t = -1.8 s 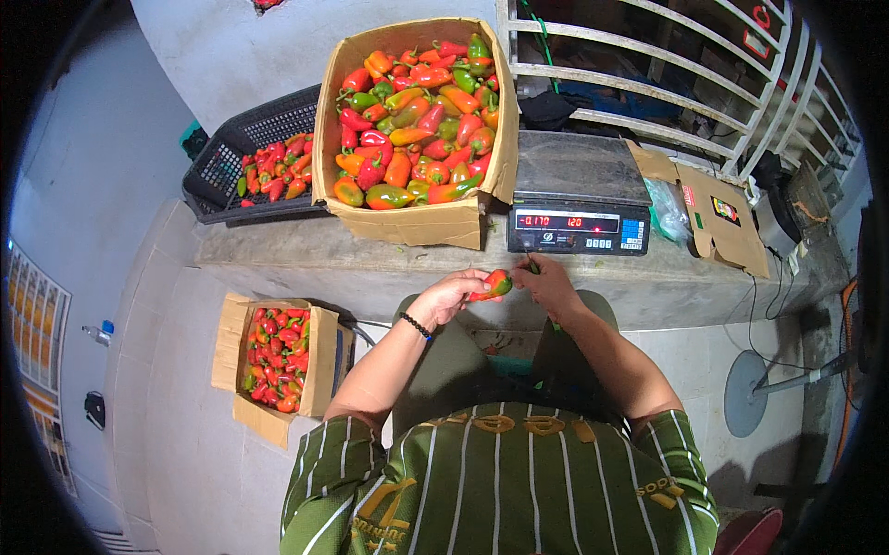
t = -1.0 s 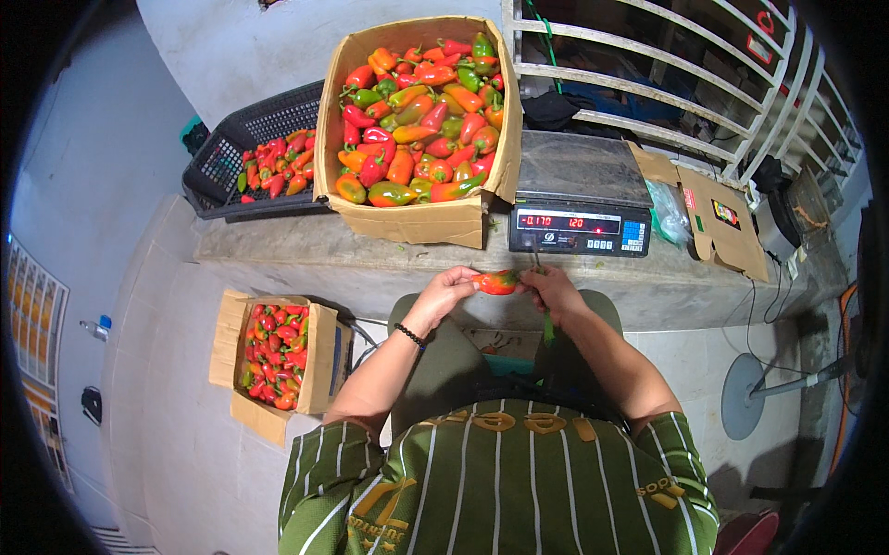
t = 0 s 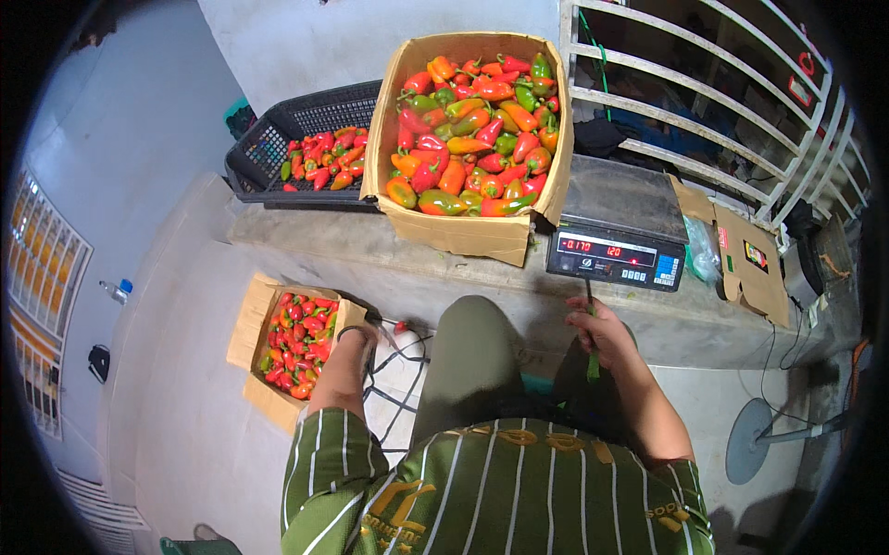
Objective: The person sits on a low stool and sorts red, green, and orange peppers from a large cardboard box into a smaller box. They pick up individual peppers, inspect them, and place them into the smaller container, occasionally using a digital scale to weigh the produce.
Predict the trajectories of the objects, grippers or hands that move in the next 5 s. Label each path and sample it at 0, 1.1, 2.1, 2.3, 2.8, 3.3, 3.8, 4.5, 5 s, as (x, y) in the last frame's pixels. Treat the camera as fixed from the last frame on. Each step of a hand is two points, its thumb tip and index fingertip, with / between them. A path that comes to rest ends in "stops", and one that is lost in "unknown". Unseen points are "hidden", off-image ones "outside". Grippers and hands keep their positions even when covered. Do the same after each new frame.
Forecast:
green-handled knife: (592, 329) (548, 310) (554, 339) (558, 342) (564, 337) (563, 309) (512, 318) (545, 317) (587, 343)
small red pepper: hidden (433, 257) (413, 341) (361, 306) hidden hidden hidden hidden hidden
orange-red pepper: hidden hidden hidden hidden hidden (463, 187) (490, 304) (456, 340) (322, 198)
left hand: (381, 311)/(371, 291) (414, 245)/(432, 240) (415, 351)/(415, 352) (355, 277)/(352, 284) (477, 185)/(500, 172) (438, 175)/(472, 174) (506, 318)/(498, 299) (474, 360)/(473, 340) (327, 190)/(332, 200)
right hand: (574, 320)/(571, 306) (547, 321)/(540, 291) (550, 346)/(551, 323) (556, 348)/(557, 326) (562, 342)/(561, 325) (558, 317)/(556, 292) (510, 331)/(514, 299) (544, 332)/(542, 314) (583, 343)/(578, 332)

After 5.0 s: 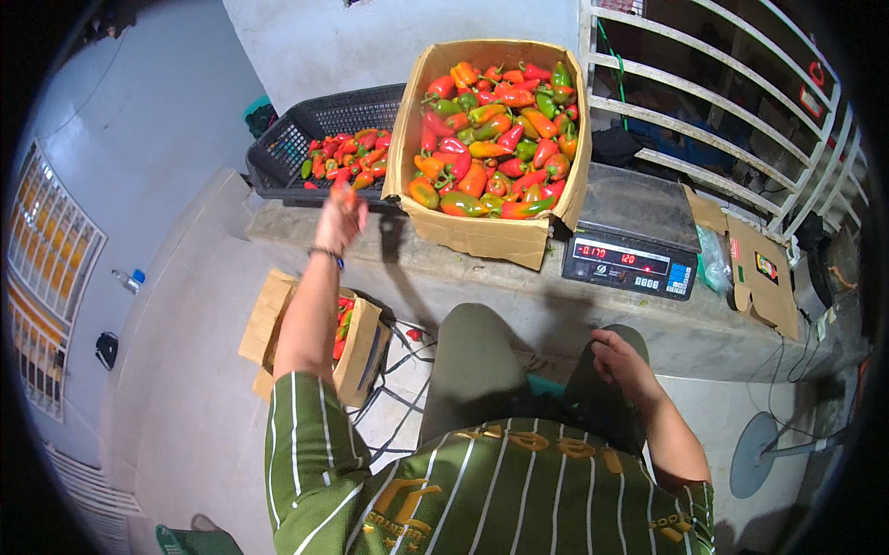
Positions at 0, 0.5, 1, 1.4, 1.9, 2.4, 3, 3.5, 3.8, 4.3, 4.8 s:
green-handled knife: (600, 347) (586, 352) (583, 352) (576, 347) hidden hidden hidden hidden hidden hidden hidden
olive-green pepper: (463, 204) (463, 204) (466, 201) (466, 198) (362, 238) (406, 243) hidden hidden hidden (420, 259) hidden
left hand: (351, 189)/(355, 199) (455, 208)/(452, 191) (451, 209)/(452, 188) (456, 207)/(452, 184) (355, 241)/(354, 227) (396, 241)/(404, 235) (443, 232)/(436, 221) (436, 236)/(429, 235) (438, 249)/(435, 239) (419, 251)/(426, 245) (383, 215)/(371, 211)
right hand: (596, 347)/(591, 336) (582, 354)/(578, 341) (577, 352)/(572, 340) (570, 349)/(564, 338) (581, 354)/(576, 343) (586, 357)/(580, 349) (591, 357)/(585, 350) (589, 358)/(584, 351) (589, 356)/(584, 349) stops

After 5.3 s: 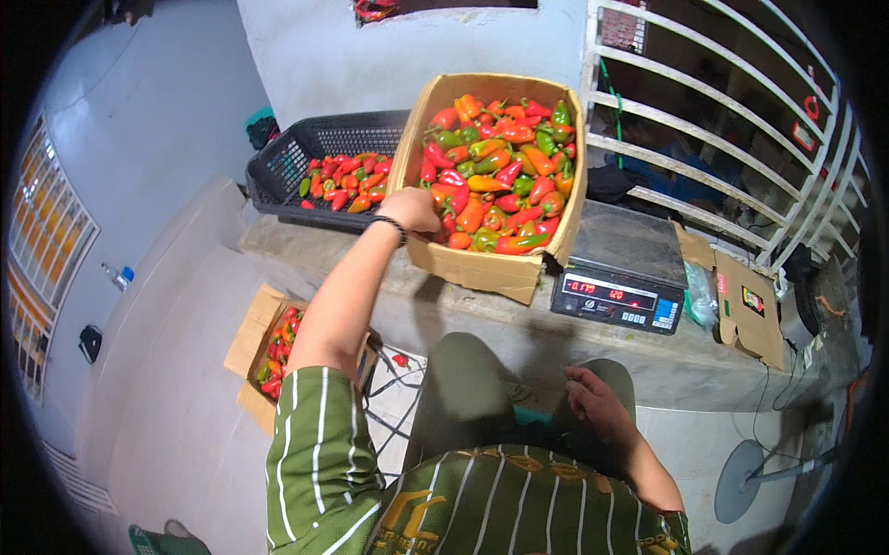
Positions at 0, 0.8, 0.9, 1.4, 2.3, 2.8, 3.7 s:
green-handled knife: hidden (514, 329) (511, 343) (513, 355) (544, 362) (550, 373) (581, 362)
plump orange and green pepper: (443, 256) (481, 310) (487, 325) (492, 350) (506, 346) (449, 324) hidden
left hand: (427, 225)/(418, 213) (491, 333)/(494, 310) (499, 343)/(498, 322) (501, 369)/(500, 350) (493, 360)/(491, 334) (425, 317)/(427, 316) (508, 251)/(501, 234)
right hand: (572, 386)/(565, 376) (517, 352)/(516, 321) (513, 357)/(513, 323) (513, 366)/(512, 340) (529, 348)/(511, 337) (540, 344)/(523, 353) (591, 322)/(569, 324)

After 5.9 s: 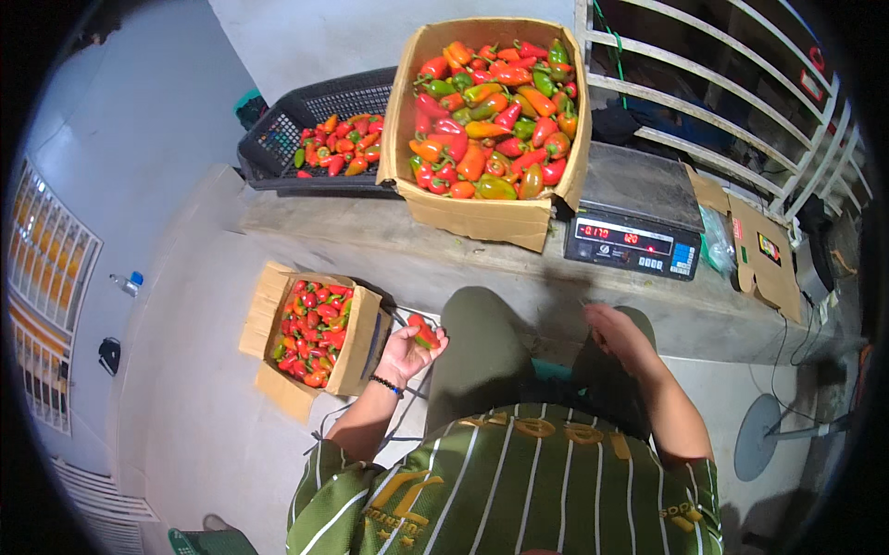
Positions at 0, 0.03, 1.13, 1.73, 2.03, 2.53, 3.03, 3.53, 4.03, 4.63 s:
green-handled knife: (594, 322) (595, 321) (615, 332) (570, 291) (559, 300) (547, 288) (543, 280) (526, 298) (556, 321) (564, 310)
yellow-orange pepper: (486, 129) (486, 129) (485, 136) (519, 249) (511, 261) (509, 290) (511, 298) (501, 308) stops
left hand: (417, 326)/(427, 322) (411, 323)/(419, 319) (465, 134)/(465, 126) (508, 263)/(501, 243) (508, 270)/(513, 261) (497, 279)/(514, 302) (499, 286)/(522, 295) (486, 293)/(514, 309) (485, 297)/(508, 294) (482, 296)/(514, 302)
right hand: (590, 315)/(583, 315) (593, 317)/(586, 317) (603, 298)/(593, 284) (562, 255)/(549, 246) (548, 269)/(537, 258) (528, 296)/(522, 280) (530, 294)/(525, 286) (525, 309)/(520, 295) (538, 304)/(522, 289) (548, 293)/(532, 283)

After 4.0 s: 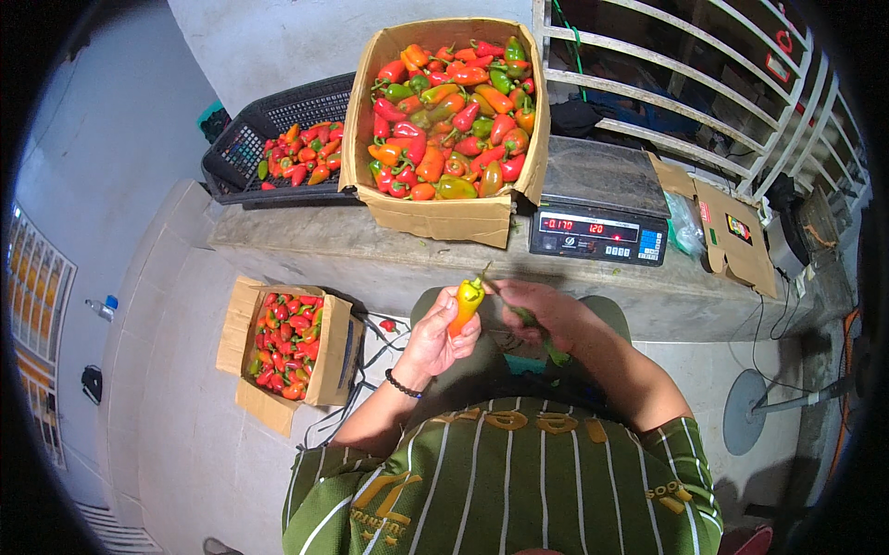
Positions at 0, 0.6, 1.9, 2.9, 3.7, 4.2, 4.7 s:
green-handled knife: (522, 315) (530, 303) (511, 297) (532, 284) (542, 278) (527, 296) (581, 308)
yellow-orange pepper: (465, 305) (465, 305) (468, 325) (489, 313) (501, 326) (485, 324) (377, 317)
left hand: (450, 297)/(472, 293) (447, 297)/(479, 300) (452, 319)/(480, 320) (481, 326)/(491, 301) (479, 302)/(510, 331) (468, 296)/(494, 332) (375, 300)/(376, 310)
right hand: (503, 300)/(486, 287) (512, 288)/(496, 280) (511, 315)/(508, 301) (517, 291)/(518, 276) (514, 290)/(518, 282) (502, 316)/(496, 303) (558, 301)/(555, 295)

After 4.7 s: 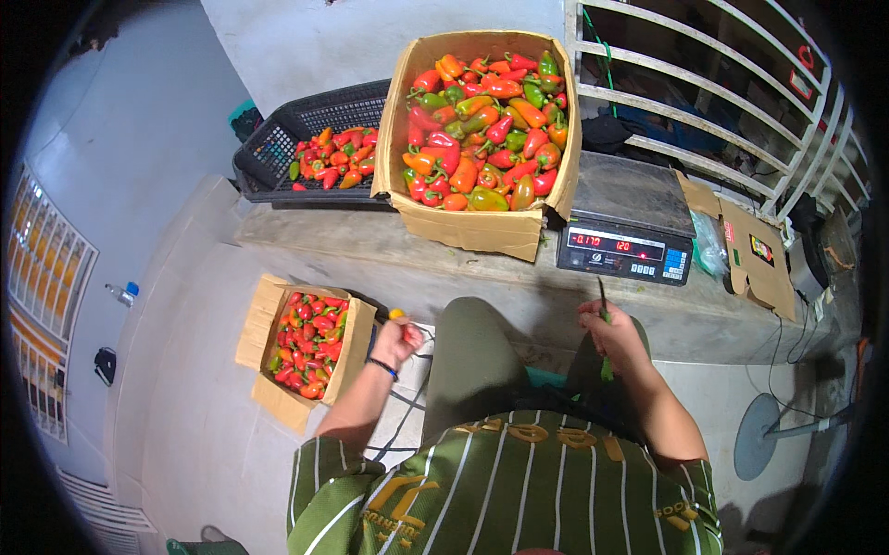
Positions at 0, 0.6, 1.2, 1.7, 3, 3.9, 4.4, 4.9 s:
green-handled knife: (604, 325) (608, 324) (578, 306) (541, 310) (546, 320) (591, 318) (593, 322) (541, 297)
orange pepper: (464, 175) (464, 175) (472, 209) (525, 303) (503, 305) (296, 160) hidden hidden
stubby orange pepper with green top: hidden hidden hidden hidden hidden hidden (488, 171) (522, 305)
left hand: (400, 307)/(401, 316) (453, 181)/(478, 159) (469, 187)/(480, 189) (526, 307)/(541, 288) (490, 307)/(495, 284) (473, 150)/(470, 147) (484, 176)/(474, 149) (519, 320)/(522, 289)
right hand: (583, 316)/(580, 310) (589, 317)/(586, 308) (573, 293)/(562, 270) (547, 324)/(544, 278) (527, 331)/(535, 320) (569, 306)/(566, 306) (580, 292)/(568, 283) (543, 311)/(536, 284)

